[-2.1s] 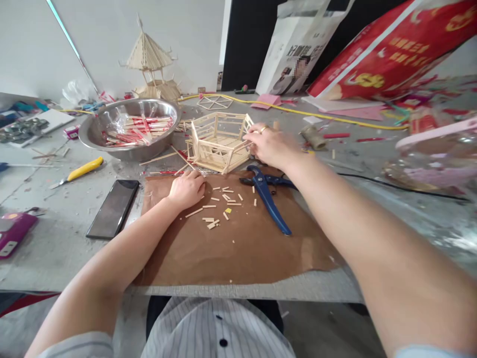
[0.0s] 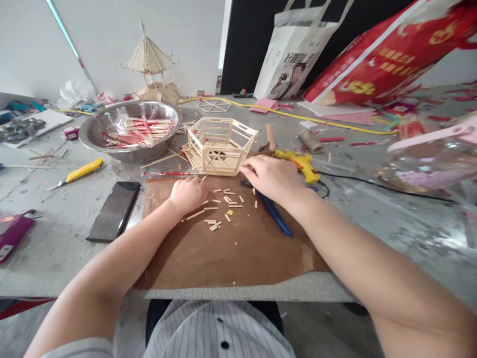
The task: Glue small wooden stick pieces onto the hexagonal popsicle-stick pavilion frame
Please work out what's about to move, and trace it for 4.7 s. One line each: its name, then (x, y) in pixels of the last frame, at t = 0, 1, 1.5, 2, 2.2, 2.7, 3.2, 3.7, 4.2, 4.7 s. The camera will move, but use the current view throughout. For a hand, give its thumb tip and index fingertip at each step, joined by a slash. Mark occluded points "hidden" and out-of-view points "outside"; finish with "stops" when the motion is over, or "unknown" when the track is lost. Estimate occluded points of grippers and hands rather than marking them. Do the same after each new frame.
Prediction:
blue cutting pliers: (269, 204) (269, 204) (277, 180) (279, 186) stops
short wooden stick piece: (215, 227) (215, 227) (215, 227) (215, 227) (215, 227) (218, 221) (217, 200) (218, 197) (229, 198) (234, 195)
left hand: (205, 188)/(199, 191) (203, 203)/(194, 204) (197, 200)/(195, 202) (216, 222)/(210, 222) (214, 226)/(215, 225) (212, 224)/(223, 224) (213, 205)/(216, 201) (217, 204)/(224, 192) (231, 205)/(236, 191) (237, 195)/(230, 207)
right hand: (243, 169)/(244, 168) (267, 186)/(264, 185) (254, 191)/(250, 192) (242, 204)/(239, 205) (244, 199)/(241, 201) (245, 198)/(242, 200) (246, 197)/(244, 198) (241, 199)/(238, 200) (232, 203)/(230, 201) (240, 200)/(233, 200)

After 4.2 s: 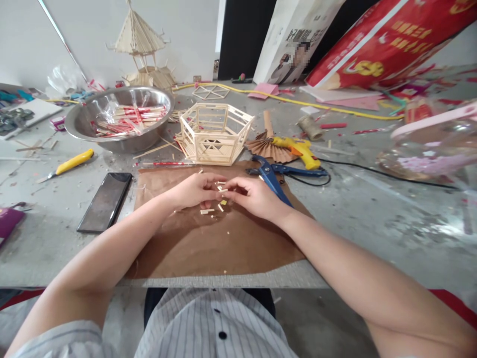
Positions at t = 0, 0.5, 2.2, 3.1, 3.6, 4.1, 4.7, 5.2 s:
yellow hot glue gun: (298, 147) (298, 147) (299, 126) (228, 169) (219, 173) stops
short wooden stick piece: (221, 188) (226, 185) (190, 163) stops
left hand: (224, 195)/(229, 181) (228, 185)/(222, 197) (190, 169)/(189, 175) stops
right hand: (225, 193)/(223, 191) (231, 190)/(225, 190) (295, 143)/(298, 136) (229, 175)/(230, 170) (223, 178)/(224, 174) stops

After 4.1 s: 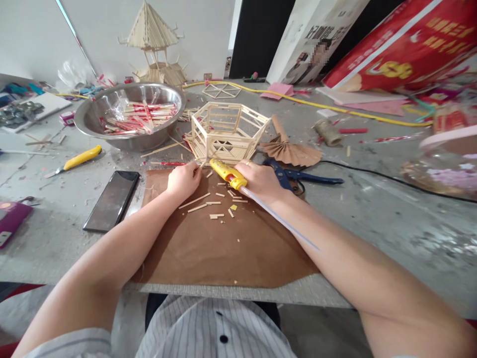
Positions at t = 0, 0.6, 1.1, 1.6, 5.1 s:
yellow hot glue gun: (229, 174) (228, 174) (228, 174) (227, 174) (256, 131)
right hand: (233, 179)/(236, 177) (234, 179)/(237, 177) (233, 179)/(237, 177) (231, 180)/(237, 177) (244, 148)/(243, 141)

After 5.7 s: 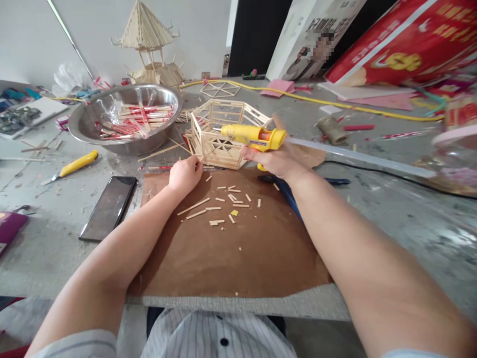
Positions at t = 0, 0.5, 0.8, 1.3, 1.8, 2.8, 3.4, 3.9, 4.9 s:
yellow hot glue gun: (254, 136) (253, 136) (253, 136) (253, 136) (251, 136) (250, 138) (251, 139) (252, 138) (234, 158)
left hand: (199, 163)/(198, 170) (199, 163)/(198, 170) (198, 163)/(197, 169) (198, 162)/(197, 169) (199, 161)/(198, 166) (202, 162)/(200, 165) (204, 161)/(199, 162) (203, 161)/(199, 159) (204, 164)/(203, 153)
right hand: (242, 152)/(243, 147) (240, 152)/(241, 146) (241, 153)/(243, 148) (238, 153)/(241, 144) (238, 154)/(242, 149) (236, 154)/(236, 141) (237, 153)/(235, 140) (238, 150)/(238, 140) (224, 170)/(227, 167)

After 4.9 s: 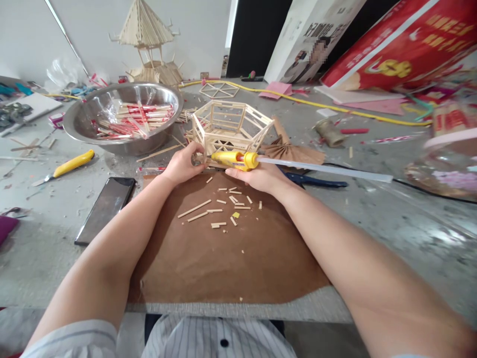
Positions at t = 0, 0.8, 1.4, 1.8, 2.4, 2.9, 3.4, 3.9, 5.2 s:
yellow hot glue gun: (236, 159) (233, 159) (234, 160) (233, 162) (235, 159) (232, 160) (235, 159) (234, 159) (287, 127)
right hand: (226, 171)/(228, 168) (224, 171)/(226, 164) (225, 173)/(226, 164) (225, 174)/(227, 165) (226, 172)/(227, 161) (224, 173)/(227, 164) (225, 171)/(228, 168) (225, 172)/(226, 166) (264, 136)/(256, 142)

